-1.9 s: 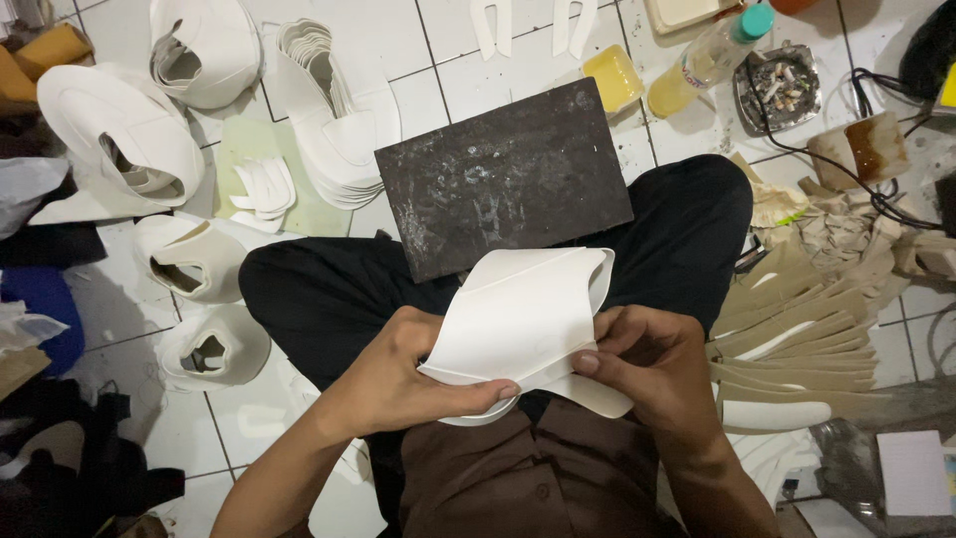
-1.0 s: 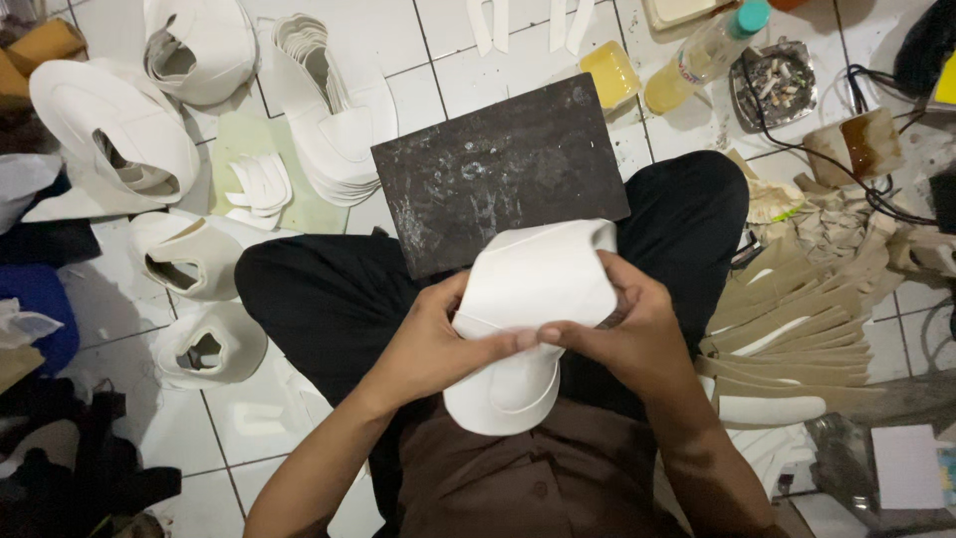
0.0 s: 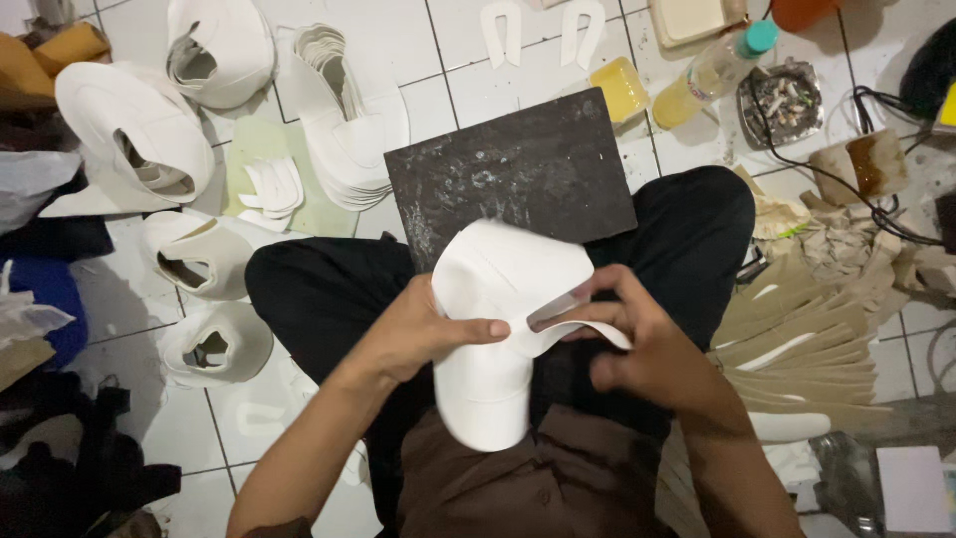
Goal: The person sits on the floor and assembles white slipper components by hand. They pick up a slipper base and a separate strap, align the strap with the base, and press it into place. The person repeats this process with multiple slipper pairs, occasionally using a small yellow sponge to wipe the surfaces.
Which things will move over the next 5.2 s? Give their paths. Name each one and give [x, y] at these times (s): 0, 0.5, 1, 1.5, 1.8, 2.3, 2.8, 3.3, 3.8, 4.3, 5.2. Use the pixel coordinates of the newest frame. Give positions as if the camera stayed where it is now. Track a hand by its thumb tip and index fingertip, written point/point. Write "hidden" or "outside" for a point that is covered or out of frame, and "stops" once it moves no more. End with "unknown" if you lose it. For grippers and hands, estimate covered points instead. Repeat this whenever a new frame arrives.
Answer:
white slipper upper: [500, 321] [518, 270] [501, 267] [511, 268] [502, 271] [507, 235] [496, 236] [496, 254] [484, 231] [469, 218] [501, 298]
white U-shaped strap: [565, 326] [594, 350] [584, 357] [581, 366] [576, 365] [551, 303] [550, 300] [552, 303] [546, 286] [531, 277] [542, 308]
left hand: [520, 341]/[513, 305] [494, 401]/[515, 322] [500, 324]/[483, 378] [507, 331]/[486, 387] [531, 331]/[515, 331] [512, 263]/[512, 269] [517, 272]/[501, 293] [531, 281]/[498, 280] [523, 265]/[500, 272] [493, 249]/[484, 259] [409, 264]/[502, 261]
right hand: [574, 386]/[579, 300] [560, 368]/[604, 288] [569, 360]/[562, 325] [567, 372]/[555, 335] [559, 417]/[541, 326] [541, 276]/[552, 268] [541, 286]/[545, 272] [550, 288]/[550, 274] [558, 299]/[560, 281] [554, 320]/[559, 305] [532, 359]/[543, 332]

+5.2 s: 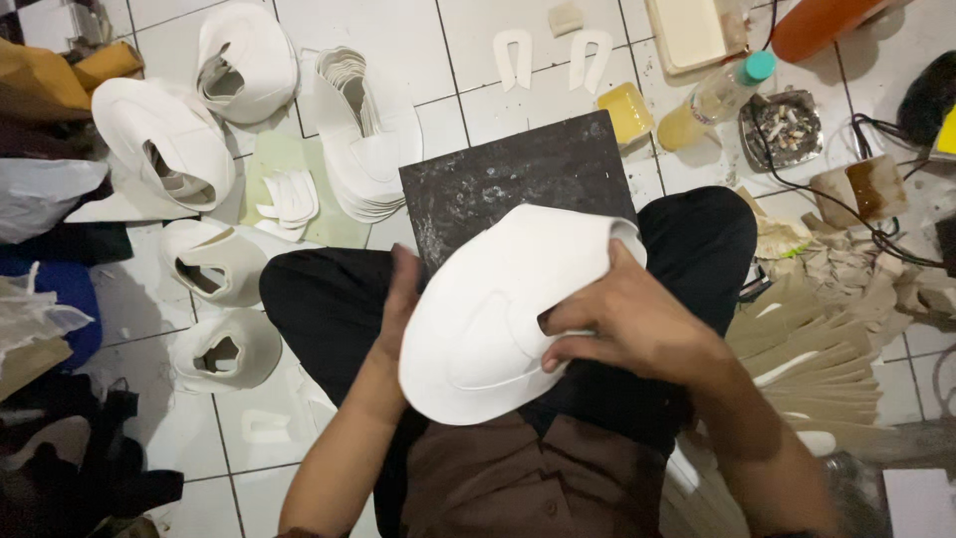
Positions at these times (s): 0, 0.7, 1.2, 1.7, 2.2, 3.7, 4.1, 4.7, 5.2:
white slipper upper: [511, 311] [542, 236] [538, 232] [543, 251] [534, 261] [534, 306] [534, 294] [517, 322] [533, 324]
white U-shaped strap: [550, 321] [541, 221] [532, 246] [547, 274] [524, 280] [493, 304] [492, 301] [485, 302] [494, 300]
left hand: [424, 276]/[511, 276] [439, 270]/[476, 225] [447, 267]/[483, 225] [427, 280]/[466, 238] [452, 270]/[461, 222] [527, 316]/[507, 326] [504, 293]/[497, 309] [489, 272]/[489, 295] [526, 303]/[516, 319]
right hand: [540, 369]/[550, 344] [603, 241]/[609, 202] [598, 270]/[602, 218] [602, 283]/[613, 233] [595, 299]/[599, 240] [519, 363]/[534, 317] [507, 354]/[526, 318] [513, 351]/[540, 334] [520, 343]/[548, 316]

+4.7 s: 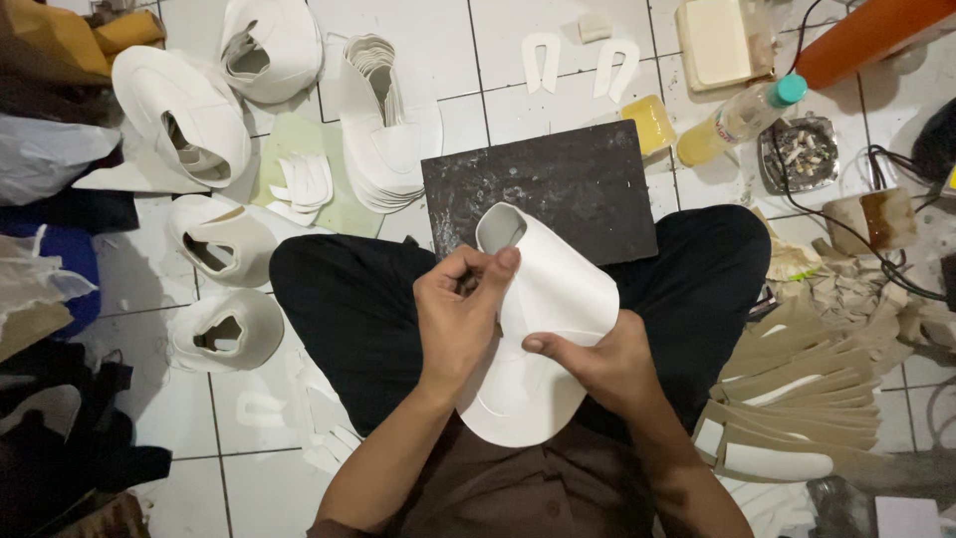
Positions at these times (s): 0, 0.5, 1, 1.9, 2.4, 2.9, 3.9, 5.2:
white slipper upper: [538, 321] [553, 325] [544, 328] [562, 304] [542, 309] [512, 313] [258, 63] [265, 42]
white U-shaped strap: [508, 299] [517, 298] [516, 302] [554, 378] [533, 368] [506, 353] [236, 75] [241, 44]
left hand: [516, 269]/[513, 291] [552, 302]/[539, 318] [515, 313]/[506, 341] [497, 370]/[508, 336] [513, 359]/[509, 329] [464, 321]/[471, 303] [147, 97]/[154, 100] [534, 37]/[538, 21]
right hand: [530, 350]/[557, 336] [539, 342]/[568, 318] [604, 408]/[574, 330] [612, 360]/[603, 302] [565, 355]/[575, 328] [513, 314]/[518, 289] [576, 257]/[575, 254] [593, 193]/[599, 179]

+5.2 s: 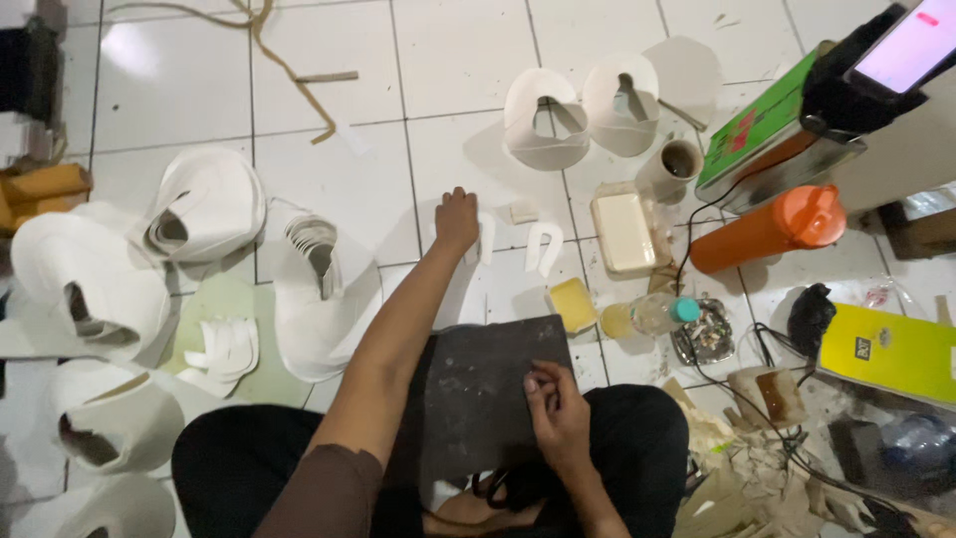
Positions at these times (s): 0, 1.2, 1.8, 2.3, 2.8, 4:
white slipper upper: [545, 120] [545, 120] [550, 106] [438, 412] [429, 490] [448, 456]
white U-shaped strap: [481, 236] [554, 348] [608, 423] [647, 477] outside outside
left hand: [475, 222]/[478, 209] [549, 369]/[557, 358] [543, 139]/[551, 126] [439, 489]/[505, 470] outside [432, 395]/[402, 368]
right hand: [531, 393]/[536, 374] [545, 376]/[547, 306] unknown

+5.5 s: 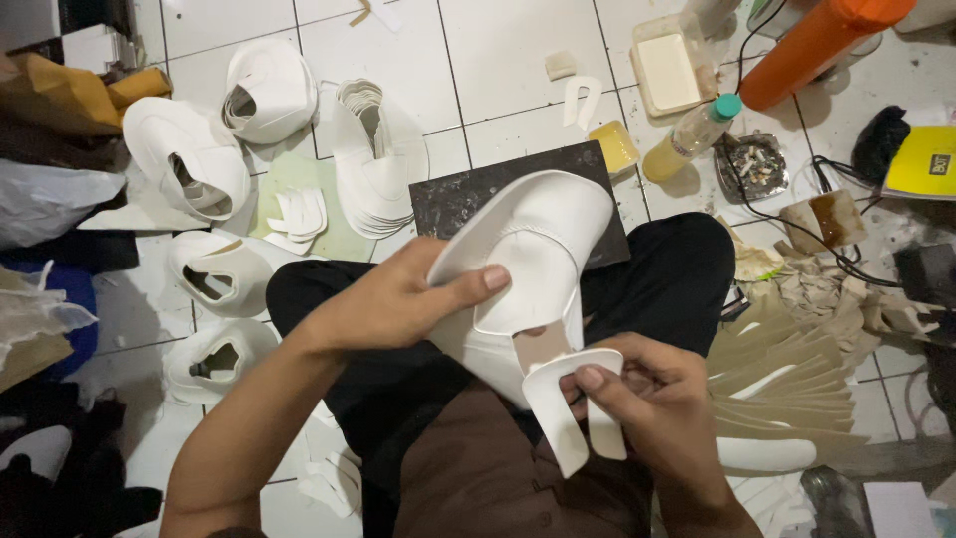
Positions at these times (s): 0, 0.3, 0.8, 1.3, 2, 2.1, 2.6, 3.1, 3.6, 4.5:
white slipper upper: [523, 276] [545, 288] [549, 290] [546, 294] [541, 298] [554, 291] [560, 294] [538, 317] [532, 298] [532, 319]
white U-shaped strap: [572, 400] [556, 396] [560, 399] [556, 382] [593, 352] [608, 354] [599, 361] [611, 371] [593, 353] [570, 372]
left hand: [501, 287]/[482, 323] [523, 310]/[476, 338] [524, 317]/[479, 348] [525, 324]/[496, 360] [500, 333]/[526, 307] [534, 371]/[552, 311] [553, 372]/[523, 351] [537, 361]/[510, 375] [530, 352]/[514, 352] [522, 378]/[504, 373]
right hand: [581, 378]/[575, 380] [565, 380]/[565, 386] [570, 378]/[569, 392] [561, 362]/[567, 374] [576, 363]/[574, 347] [578, 354]/[583, 349] [561, 353]/[577, 356] [579, 389]/[592, 361] [570, 359]/[579, 352] [575, 383]/[586, 371]

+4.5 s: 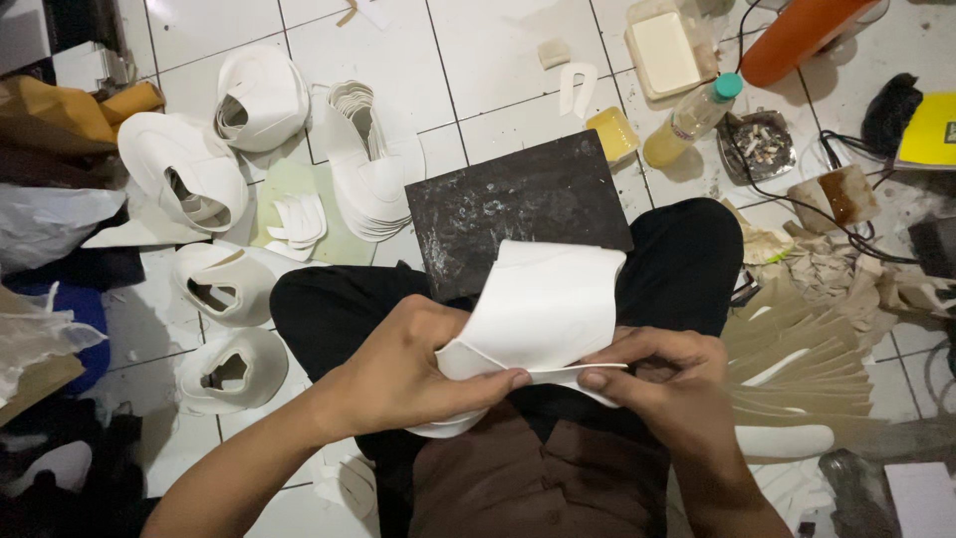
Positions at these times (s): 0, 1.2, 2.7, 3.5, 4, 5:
white slipper upper: [530, 329] [528, 344] [494, 281] [512, 295] [516, 299] [485, 264]
white U-shaped strap: [575, 375] [575, 374] [567, 333] [561, 364] [571, 345] [542, 309]
left hand: [523, 389]/[505, 383] [516, 394]/[508, 378] [506, 318]/[525, 309] [532, 329]/[506, 331] [537, 318]/[518, 328] [525, 294]/[502, 298]
right hand: [581, 386]/[591, 373] [605, 358]/[616, 350] [558, 343]/[556, 319] [565, 341]/[568, 316] [550, 318]/[555, 306] [566, 348]/[566, 330]

